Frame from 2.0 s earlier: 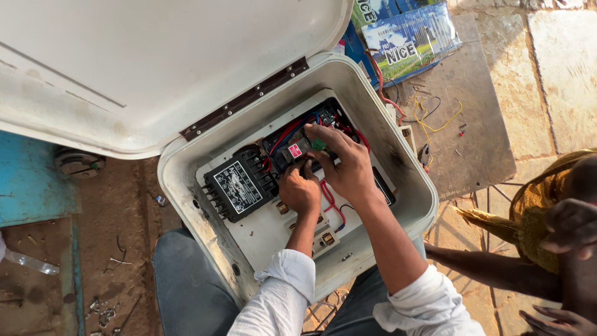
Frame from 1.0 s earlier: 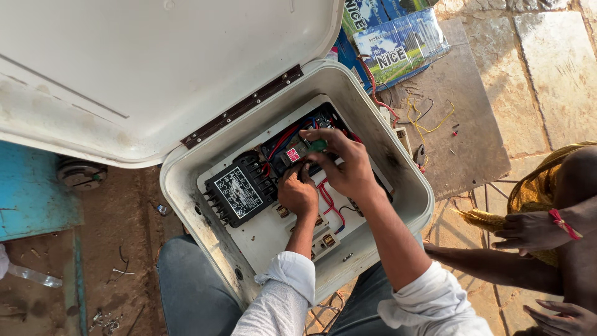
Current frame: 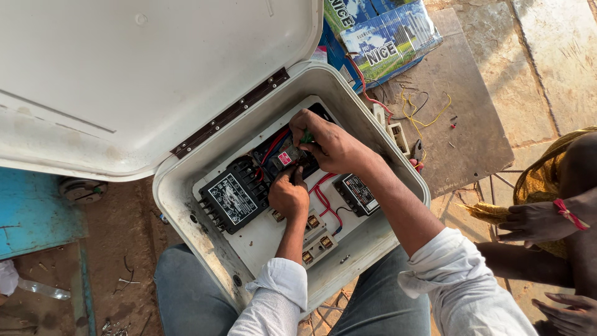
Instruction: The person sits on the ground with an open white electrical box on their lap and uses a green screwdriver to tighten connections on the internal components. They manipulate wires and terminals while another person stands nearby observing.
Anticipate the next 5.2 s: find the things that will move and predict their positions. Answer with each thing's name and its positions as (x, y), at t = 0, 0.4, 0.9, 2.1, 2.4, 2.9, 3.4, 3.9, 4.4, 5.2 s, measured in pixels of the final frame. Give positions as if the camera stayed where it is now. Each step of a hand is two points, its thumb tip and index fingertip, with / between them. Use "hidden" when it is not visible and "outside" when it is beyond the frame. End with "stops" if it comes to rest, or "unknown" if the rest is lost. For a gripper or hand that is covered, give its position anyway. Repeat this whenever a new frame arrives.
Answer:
green-handled screwdriver: (307, 139) (305, 136) (303, 144) (307, 148) outside (484, 293) outside (308, 312) hidden hidden
short black wire: (127, 265) (127, 265) (127, 265) (127, 265) (127, 265) (127, 265) (127, 265) (127, 265) (127, 265) (108, 289)
left hand: (300, 169)/(296, 172) (300, 168)/(297, 171) (300, 167)/(296, 169) (295, 166)/(289, 172) (285, 188)/(278, 181) (171, 316)/(164, 317) outside outside (96, 331)/outside (31, 328)/(23, 331)
right hand: (302, 146)/(297, 132) (300, 143)/(297, 129) (298, 153)/(296, 139) (300, 159)/(306, 131) (559, 327)/outside (461, 279)/(479, 264) outside/(328, 332) (297, 327)/(289, 300) (274, 308)/(272, 286) (259, 292)/(263, 275)

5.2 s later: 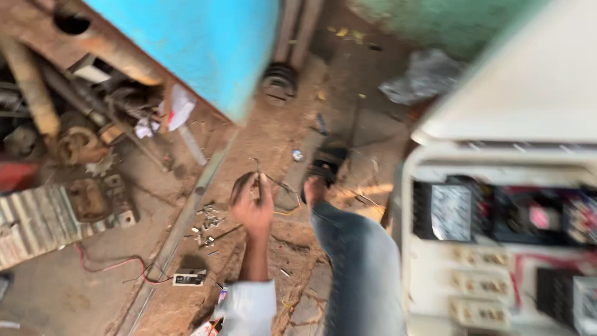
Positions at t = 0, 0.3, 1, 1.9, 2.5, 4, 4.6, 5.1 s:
short black wire: (277, 183) outside outside outside outside (577, 198) outside (579, 203)
left hand: (263, 176)/(258, 174) (498, 316)/(499, 317) outside outside (566, 274)/(577, 267) (513, 186)/(531, 183) outside (569, 198)/(574, 199)
right hand: (445, 301)/(454, 291) outside outside outside outside outside (596, 214)/outside outside

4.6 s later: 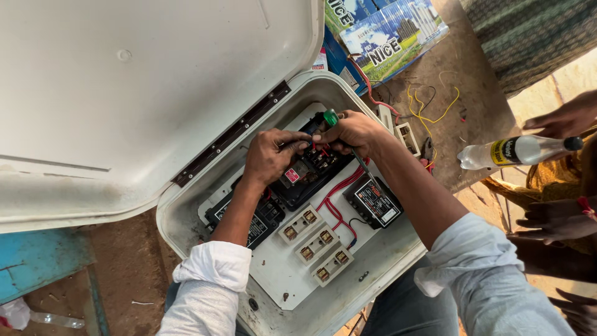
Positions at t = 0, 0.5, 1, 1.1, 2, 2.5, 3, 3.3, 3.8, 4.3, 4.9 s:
green-handled screwdriver: (336, 126) (381, 103) (358, 105) (356, 104) (341, 108) (338, 113) (337, 113) (322, 124) (325, 116) (329, 115) (356, 104)
short black wire: (311, 139) (305, 136) (311, 134) (313, 131) (303, 131) (303, 124) (298, 133) (302, 136) (304, 104) (298, 125) (308, 126)
left hand: (307, 142)/(308, 136) (299, 136)/(304, 133) (302, 137)/(302, 145) (304, 135)/(300, 144) (289, 137)/(291, 138) (294, 129)/(293, 133) (288, 137)/(288, 137) (291, 139)/(292, 141) (282, 133)/(288, 143) (289, 134)/(285, 134) (305, 129)/(305, 130)
right hand: (316, 139)/(320, 135) (369, 99)/(387, 72) (346, 104)/(366, 88) (341, 105)/(359, 87) (332, 109)/(336, 95) (326, 114)/(329, 102) (326, 119)/(326, 108) (317, 133)/(313, 111) (328, 126)/(320, 107) (325, 121)/(323, 102) (352, 101)/(363, 78)

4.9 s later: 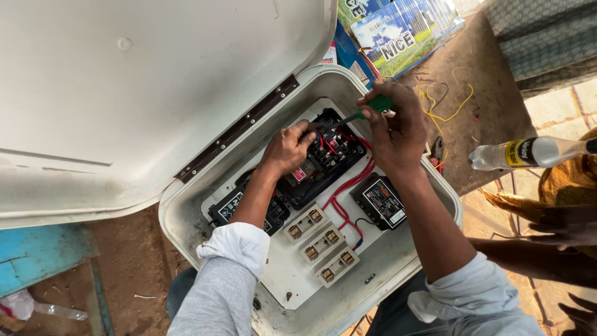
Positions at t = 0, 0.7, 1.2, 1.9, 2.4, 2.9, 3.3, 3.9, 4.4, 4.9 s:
green-handled screwdriver: (368, 109) (360, 113) (344, 110) (343, 110) (336, 116) (345, 111) (365, 110) (442, 153) (452, 151) (441, 147)
short black wire: (315, 128) (310, 106) (313, 103) (321, 104) (320, 102) (319, 100) (333, 102) hidden hidden hidden
left hand: (313, 131)/(312, 132) (300, 118)/(302, 126) (303, 135)/(297, 139) (307, 126)/(299, 118) (310, 126)/(301, 120) (306, 125)/(301, 118) (310, 123)/(313, 118) (305, 129)/(309, 127) (304, 126)/(310, 125) (304, 133)/(303, 131)
right hand: (364, 105)/(378, 82) (348, 113)/(360, 88) (336, 114)/(337, 91) (335, 116)/(333, 90) (334, 122)/(335, 102) (353, 110)/(348, 97) (374, 115)/(382, 100) (453, 154)/(484, 151) (464, 156)/(491, 152) (453, 151)/(481, 146)

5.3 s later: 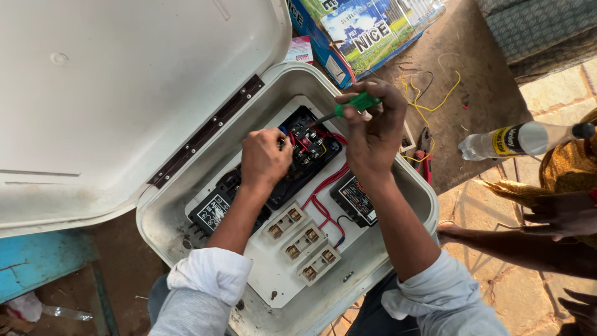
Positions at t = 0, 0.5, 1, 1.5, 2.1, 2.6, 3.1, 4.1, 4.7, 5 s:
green-handled screwdriver: (349, 105) (353, 112) (349, 107) (320, 108) (322, 102) (304, 107) (254, 129) (274, 134) (278, 144) (256, 144)
left hand: (289, 135)/(285, 137) (286, 138)/(288, 147) (296, 138)/(293, 142) (296, 138)/(295, 143) (284, 133)/(284, 136) (284, 132)/(285, 136) (287, 129)/(286, 131) (251, 178)/(237, 156) (262, 173)/(249, 147) (263, 174)/(249, 147)
right hand: (347, 110)/(371, 93) (336, 119)/(355, 102) (328, 114)/(344, 98) (320, 113)/(330, 96) (314, 111)/(323, 93) (306, 113)/(310, 95) (284, 122)/(265, 103) (302, 133)/(308, 125) (308, 152)/(303, 137) (294, 147)/(303, 137)

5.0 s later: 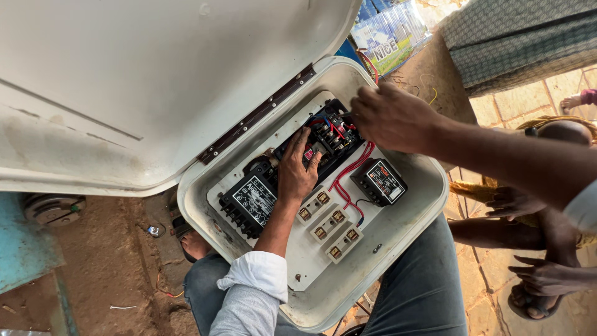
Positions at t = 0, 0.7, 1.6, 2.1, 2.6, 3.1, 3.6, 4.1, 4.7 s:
green-handled screwdriver: (353, 115) hidden (448, 132) stops
short black wire: hidden hidden (318, 112) (315, 112) (315, 105) (320, 107) (317, 111) (322, 106) (326, 98)
left hand: (321, 153)/(307, 129) (321, 152)/(307, 130) (319, 115)/(312, 110) (314, 113)/(314, 106) (315, 112)/(312, 110) (320, 130)/(319, 127) (324, 123)/(316, 125) (316, 129)/(306, 133) (290, 161)/(288, 154)
right hand: (371, 122)/(378, 114) (371, 121)/(380, 111) (421, 109)/(436, 108) (332, 116)/(328, 109) (332, 101)/(326, 93) (342, 105)/(336, 101) (325, 108)/(335, 100) (337, 99)/(334, 94) (349, 117)/(338, 113)

